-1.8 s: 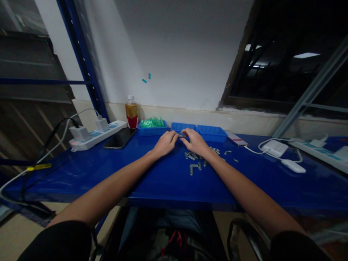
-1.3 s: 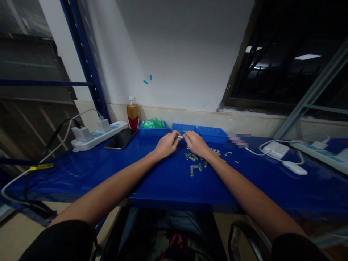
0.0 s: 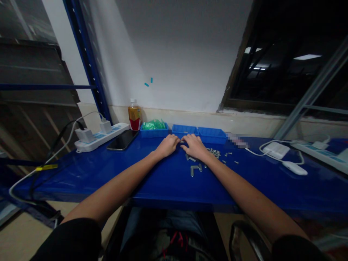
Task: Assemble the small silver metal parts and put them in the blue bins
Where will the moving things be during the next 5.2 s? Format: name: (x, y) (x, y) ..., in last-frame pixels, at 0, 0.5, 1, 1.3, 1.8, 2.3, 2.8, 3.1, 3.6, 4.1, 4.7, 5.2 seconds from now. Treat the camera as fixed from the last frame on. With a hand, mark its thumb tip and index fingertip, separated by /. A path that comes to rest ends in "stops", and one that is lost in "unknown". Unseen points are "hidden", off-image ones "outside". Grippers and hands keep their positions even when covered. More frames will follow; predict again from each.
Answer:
small silver metal part: (181, 141) (182, 140) (183, 139) (197, 133) hidden hidden hidden hidden hidden hidden hidden hidden
small silver metal part: hidden hidden hidden hidden (188, 159) (180, 141) (180, 141) (181, 141) (181, 138) (194, 133) hidden hidden
small silver metal part: hidden hidden hidden hidden hidden hidden hidden hidden hidden (191, 158) (185, 150) (180, 139)
left hand: (180, 141)/(180, 144) (180, 143)/(182, 140) (181, 139)/(181, 145) (184, 159)/(187, 155) (188, 161)/(187, 158) (179, 141)/(177, 143) (177, 138)/(180, 138) (179, 143)/(181, 142) (180, 139)/(179, 141) (189, 158)/(190, 157) (183, 150)/(186, 149) (178, 139)/(180, 138)
right hand: (181, 146)/(182, 142) (183, 140)/(184, 144) (184, 140)/(184, 141) (198, 133)/(197, 135) (197, 133)/(196, 132) (187, 140)/(186, 137) (180, 143)/(183, 145) (181, 140)/(183, 145) (183, 138)/(184, 139) (194, 134)/(195, 133) (194, 133)/(195, 131) (181, 143)/(180, 140)

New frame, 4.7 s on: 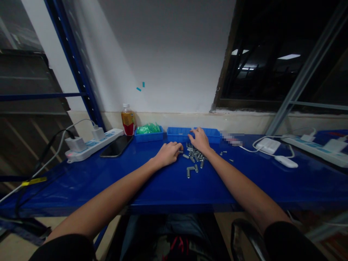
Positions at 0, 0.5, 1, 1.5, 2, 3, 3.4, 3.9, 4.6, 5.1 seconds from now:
small silver metal part: (181, 152) (176, 141) (176, 139) (178, 139) (193, 132) hidden hidden hidden hidden hidden
small silver metal part: hidden hidden hidden hidden (184, 155) (177, 141) (177, 139) hidden hidden hidden
left hand: (179, 152)/(182, 151) (173, 141)/(175, 140) (175, 142)/(175, 142) (176, 142)/(176, 140) (185, 156)/(183, 156) (176, 145)/(178, 139) (176, 141)/(175, 143) (179, 152)/(178, 147) (175, 148)/(177, 147) (175, 151)/(176, 151)
right hand: (189, 134)/(190, 132) (176, 145)/(176, 142) (178, 141)/(178, 141) (182, 137)/(183, 141) (192, 133)/(193, 134) (178, 142)/(179, 144) (179, 144)/(177, 140) (190, 132)/(193, 132) (181, 149)/(179, 149) (182, 148)/(177, 148)

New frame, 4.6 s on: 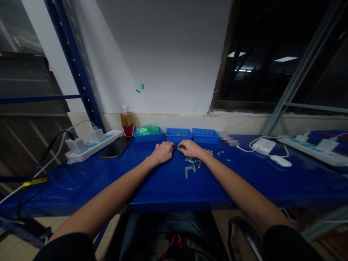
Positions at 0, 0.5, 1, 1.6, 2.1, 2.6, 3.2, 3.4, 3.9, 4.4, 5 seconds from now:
small silver metal part: hidden (177, 151) (176, 149) (176, 144) (176, 143) hidden hidden hidden hidden hidden hidden
right hand: (179, 150)/(177, 149) (181, 149)/(176, 148) (180, 149)/(176, 147) (177, 147)/(177, 145) (176, 147)/(175, 143) (187, 134)/(188, 133) (183, 149)/(182, 150) (181, 146)/(178, 146) (179, 145)/(177, 145) (178, 144)/(176, 143) (178, 141)/(179, 147)

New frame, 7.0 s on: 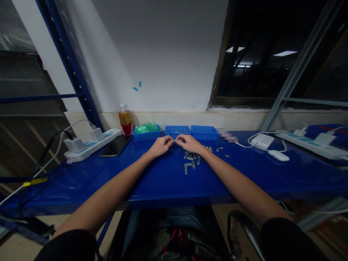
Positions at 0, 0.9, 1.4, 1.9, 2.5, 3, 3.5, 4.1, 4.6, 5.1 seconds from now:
pile of small silver metal parts: (193, 157) (193, 157) (193, 157) (185, 157) (188, 156) stops
small silver metal part: hidden hidden (180, 149) (175, 146) (177, 143) (178, 142) (185, 131) hidden hidden hidden
small silver metal part: hidden hidden hidden hidden hidden hidden (177, 149) (177, 145) (176, 141) (176, 141)
left hand: (174, 142)/(174, 144) (183, 155)/(182, 152) (178, 151)/(177, 150) (173, 148)/(171, 148) (177, 141)/(174, 148) (177, 143)/(177, 144) (174, 149)/(177, 148) (174, 145)/(173, 147) (175, 146)/(177, 142) (175, 141)/(174, 145)
right hand: (175, 141)/(176, 143) (188, 132)/(189, 131) (212, 149)/(212, 142) (180, 151)/(180, 146) (179, 147)/(179, 145) (179, 144)/(179, 146) (185, 132)/(187, 133) (186, 138)/(185, 135) (178, 142)/(179, 144) (178, 143)/(178, 142)

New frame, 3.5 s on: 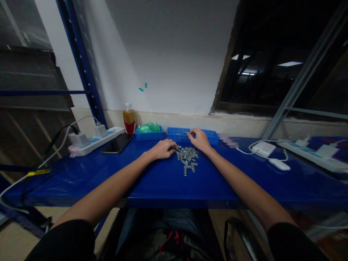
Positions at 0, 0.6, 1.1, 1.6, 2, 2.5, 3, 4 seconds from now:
small silver metal part: (177, 151) (178, 147) (177, 143) (178, 142) (190, 134) hidden hidden hidden
small silver metal part: hidden hidden hidden hidden (178, 150) (178, 145) (178, 142) (190, 132)
left hand: (175, 150)/(177, 150) (175, 146)/(174, 148) (176, 147)/(178, 143) (176, 143)/(175, 147) (176, 151)/(175, 150) (176, 144)/(174, 147) (177, 145)/(179, 142) (178, 148)/(177, 148)
right hand: (187, 134)/(189, 136) (187, 140)/(186, 137) (179, 144)/(180, 146) (179, 144)/(179, 144) (190, 134)/(191, 135) (189, 136)/(189, 135) (180, 143)/(181, 147) (189, 134)/(190, 133)

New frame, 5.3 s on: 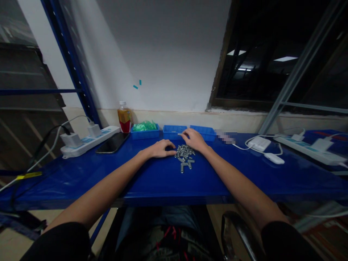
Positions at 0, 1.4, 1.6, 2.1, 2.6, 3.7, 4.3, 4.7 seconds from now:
small silver metal part: hidden (175, 140) (174, 139) (186, 129) hidden hidden hidden hidden
small silver metal part: hidden hidden hidden hidden (175, 142) (185, 130) hidden hidden
small silver metal part: hidden hidden hidden hidden hidden (179, 153) (173, 141) (179, 137)
left hand: (177, 152)/(176, 150) (175, 144)/(174, 141) (174, 140)/(174, 141) (175, 155)/(180, 154) (173, 143)/(173, 143) (180, 154)/(176, 153) (172, 140)/(171, 145) (176, 142)/(175, 147)
right hand: (181, 135)/(182, 137) (177, 139)/(177, 143) (175, 141)/(176, 141) (185, 129)/(187, 131) (177, 144)/(175, 141) (185, 131)/(186, 132) (175, 145)/(174, 142) (181, 136)/(181, 138)

